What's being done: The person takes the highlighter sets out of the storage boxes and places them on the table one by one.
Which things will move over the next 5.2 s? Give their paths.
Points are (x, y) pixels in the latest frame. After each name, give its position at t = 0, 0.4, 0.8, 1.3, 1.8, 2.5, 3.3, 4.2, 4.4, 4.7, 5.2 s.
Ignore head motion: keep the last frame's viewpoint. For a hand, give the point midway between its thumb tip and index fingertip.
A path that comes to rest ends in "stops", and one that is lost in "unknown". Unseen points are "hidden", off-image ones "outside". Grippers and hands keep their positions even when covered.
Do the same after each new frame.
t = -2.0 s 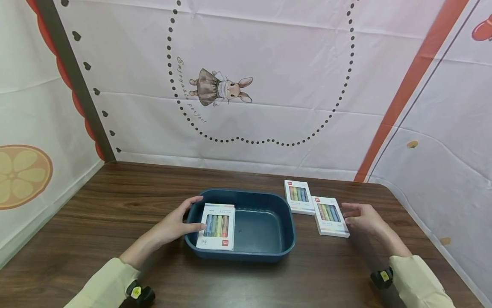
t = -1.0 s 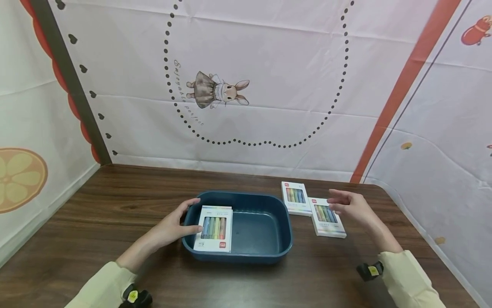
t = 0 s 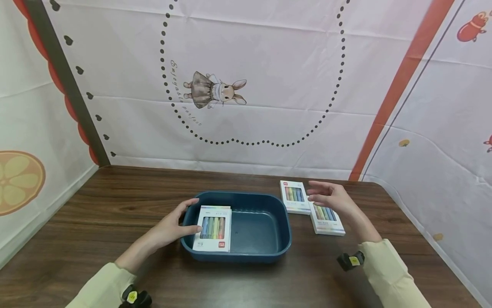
right hand: (307, 189) (299, 188) (290, 189) (278, 189) (268, 193) (257, 200) (239, 212) (224, 223) (223, 226) stops

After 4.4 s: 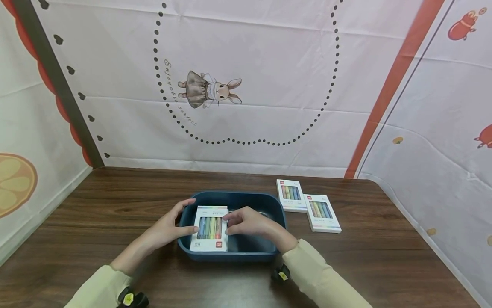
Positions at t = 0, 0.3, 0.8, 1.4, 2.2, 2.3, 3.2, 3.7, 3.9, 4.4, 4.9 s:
white highlighter box with red logo: (210, 228) (209, 228) (208, 228) (207, 226) (205, 224) (205, 224) (212, 222) (216, 218) (220, 216) (229, 211) (233, 207)
right hand: (220, 226) (219, 228) (216, 227) (216, 219) (208, 219) (208, 219) (217, 216) (222, 212) (226, 210) (237, 206) (241, 202)

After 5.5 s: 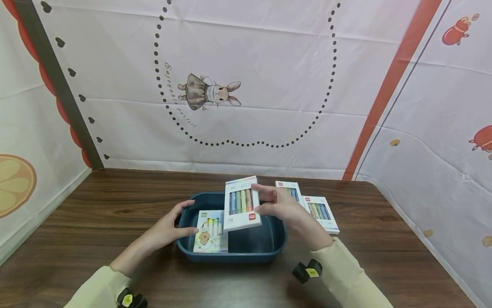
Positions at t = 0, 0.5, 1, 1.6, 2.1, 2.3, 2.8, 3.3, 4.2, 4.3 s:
white highlighter box with red logo: (241, 203) (255, 198) (266, 185) (268, 176) (268, 170) (268, 167) (266, 163) (265, 164) (256, 170) (256, 172)
right hand: (250, 197) (264, 193) (276, 182) (279, 174) (279, 170) (278, 168) (276, 166) (274, 166) (264, 173) (264, 174)

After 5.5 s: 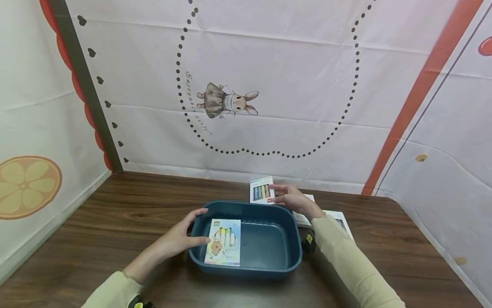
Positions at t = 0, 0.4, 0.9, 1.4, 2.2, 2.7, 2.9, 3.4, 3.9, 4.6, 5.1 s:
right hand: (268, 194) (264, 196) (269, 194) (276, 191) (276, 193) (266, 204) (263, 208) (254, 215) (247, 223) (240, 232) (236, 236)

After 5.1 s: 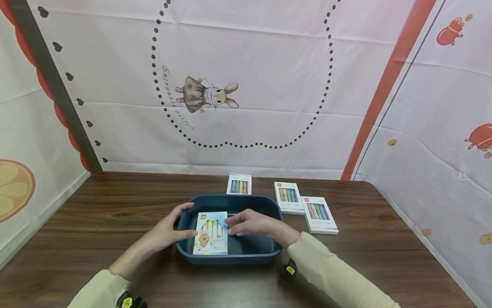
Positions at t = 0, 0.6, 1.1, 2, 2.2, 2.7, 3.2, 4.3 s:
pastel highlighter box with cartoon: (211, 233) (209, 232) (207, 230) (205, 227) (204, 227) (208, 227) (213, 227) (226, 221)
right hand: (222, 227) (217, 228) (217, 225) (208, 223) (208, 224) (210, 226) (217, 225) (236, 220)

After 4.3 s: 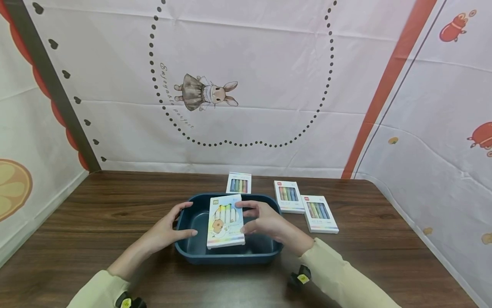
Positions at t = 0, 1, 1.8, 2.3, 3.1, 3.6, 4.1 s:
pastel highlighter box with cartoon: (225, 221) (238, 219) (239, 231) (240, 242) (245, 265) (244, 278) (244, 288)
right hand: (235, 219) (248, 218) (252, 229) (253, 241) (257, 264) (258, 279) (262, 290)

